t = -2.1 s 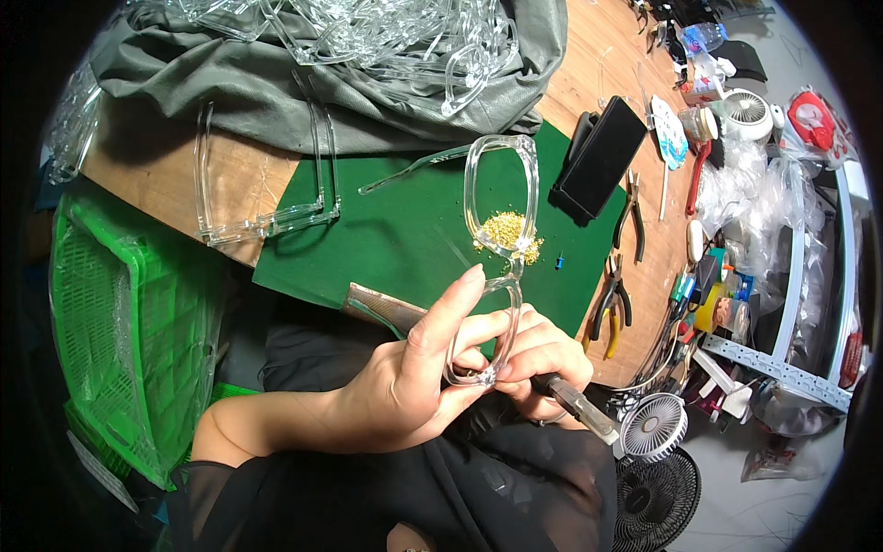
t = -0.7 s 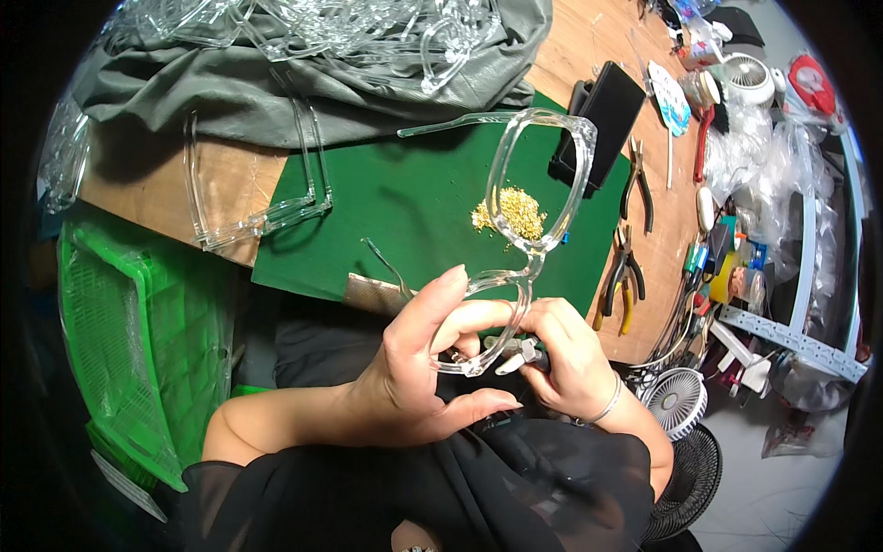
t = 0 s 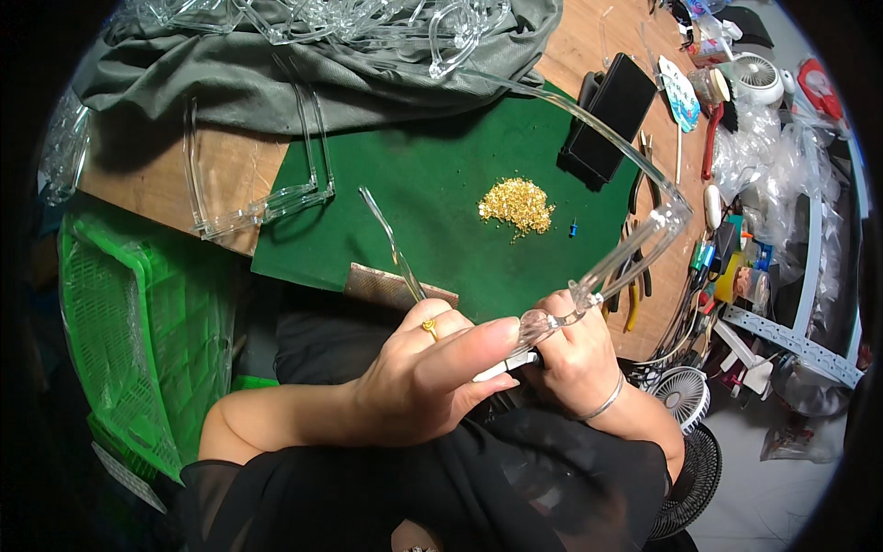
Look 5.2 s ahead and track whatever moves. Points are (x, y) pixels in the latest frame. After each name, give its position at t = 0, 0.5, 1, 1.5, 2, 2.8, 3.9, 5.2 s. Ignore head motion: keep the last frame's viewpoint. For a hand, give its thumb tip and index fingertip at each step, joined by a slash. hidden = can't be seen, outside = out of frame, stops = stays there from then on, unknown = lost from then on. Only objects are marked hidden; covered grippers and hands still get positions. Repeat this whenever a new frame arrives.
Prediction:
clear plastic eyeglass frame: (570, 316) (546, 258) (506, 214) (481, 192) (423, 222) (443, 294) (466, 226) (474, 399)
black-handled pliers with white jaws: (533, 356) (534, 345) (528, 321) (528, 281) (496, 389) (487, 375) (525, 240) (599, 371)
left hand: (502, 380)/(503, 319) (509, 383)/(459, 248) (506, 383)/(427, 203) (473, 333)/(403, 177) (457, 314)/(426, 257) (441, 324)/(479, 317) (467, 347)/(396, 182) (494, 401)/(519, 328)
right hand: (527, 344)/(531, 329) (522, 351)/(522, 308) (514, 334)/(516, 303) (519, 295)/(526, 266) (477, 424)/(458, 429) (456, 388)/(456, 429) (519, 253)/(523, 242) (517, 348)/(535, 333)

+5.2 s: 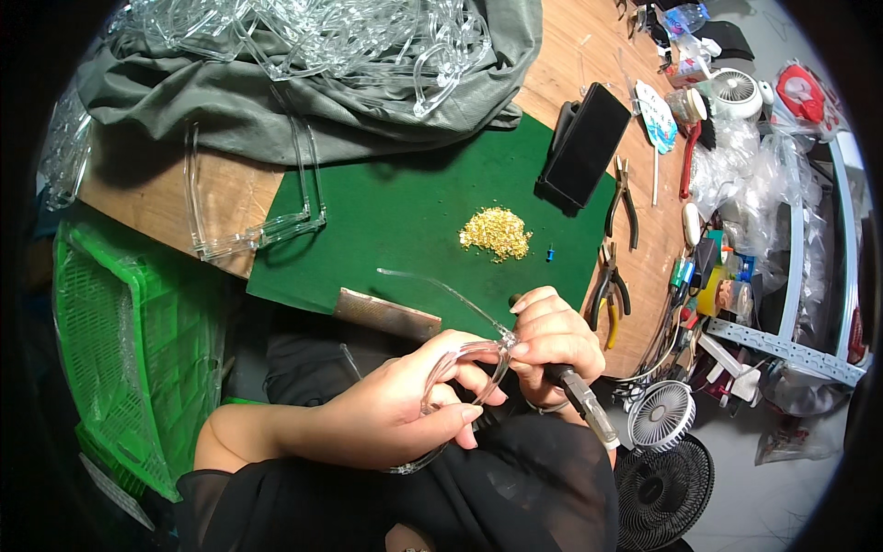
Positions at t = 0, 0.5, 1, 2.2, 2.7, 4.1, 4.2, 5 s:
clear plastic eyeglass frame: (455, 411) (460, 418) (459, 412) (439, 402) (442, 391) (427, 386) (429, 389) (454, 394)
black-handled pliers with white jaws: (571, 384) (579, 382) (576, 376) (520, 383) (517, 372) (504, 263) (503, 263) (550, 354)
left hand: (474, 413)/(497, 346) (472, 424)/(500, 361) (474, 420)/(497, 359) (464, 398)/(471, 359) (465, 387)/(468, 348) (442, 380)/(451, 312) (443, 380)/(452, 313) (466, 391)/(477, 336)
right hand: (494, 363)/(511, 349) (499, 376)/(517, 357) (501, 375)/(519, 353) (497, 410)/(505, 400) (493, 393)/(500, 401) (502, 272)/(507, 261) (499, 273)/(505, 262) (490, 336)/(503, 330)

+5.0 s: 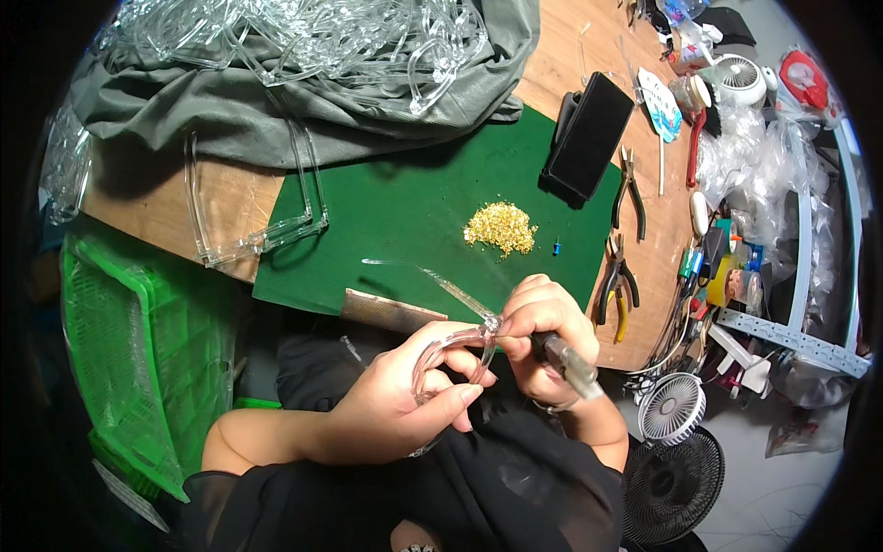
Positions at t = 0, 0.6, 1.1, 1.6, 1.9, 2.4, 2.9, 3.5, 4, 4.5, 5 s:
clear plastic eyeglass frame: (459, 395) (466, 413) (465, 411) (463, 414) (461, 415) (464, 417) (461, 416) (463, 416) (449, 417) (448, 409) (450, 405)
black-handled pliers with white jaws: (556, 353) (576, 382) (571, 388) (572, 392) (571, 390) (574, 395) (565, 397) (571, 396) (586, 346) (523, 392) (517, 386)
left hand: (472, 391)/(483, 335) (473, 415)/(491, 356) (470, 416)/(492, 359) (472, 424)/(491, 368) (470, 425)/(490, 370) (470, 429)/(490, 376) (469, 427)/(490, 369) (471, 427)/(491, 371) (462, 427)/(480, 371) (461, 413)/(468, 373) (461, 407)/(467, 364)
right hand: (495, 336)/(508, 330) (496, 369)/(517, 355) (496, 368)/(516, 357) (495, 374)/(517, 361) (493, 374)/(514, 361) (497, 374)/(520, 365) (491, 375)/(512, 363) (493, 375)/(516, 363) (523, 370)/(529, 348) (498, 418)/(495, 402) (485, 401)/(505, 405)

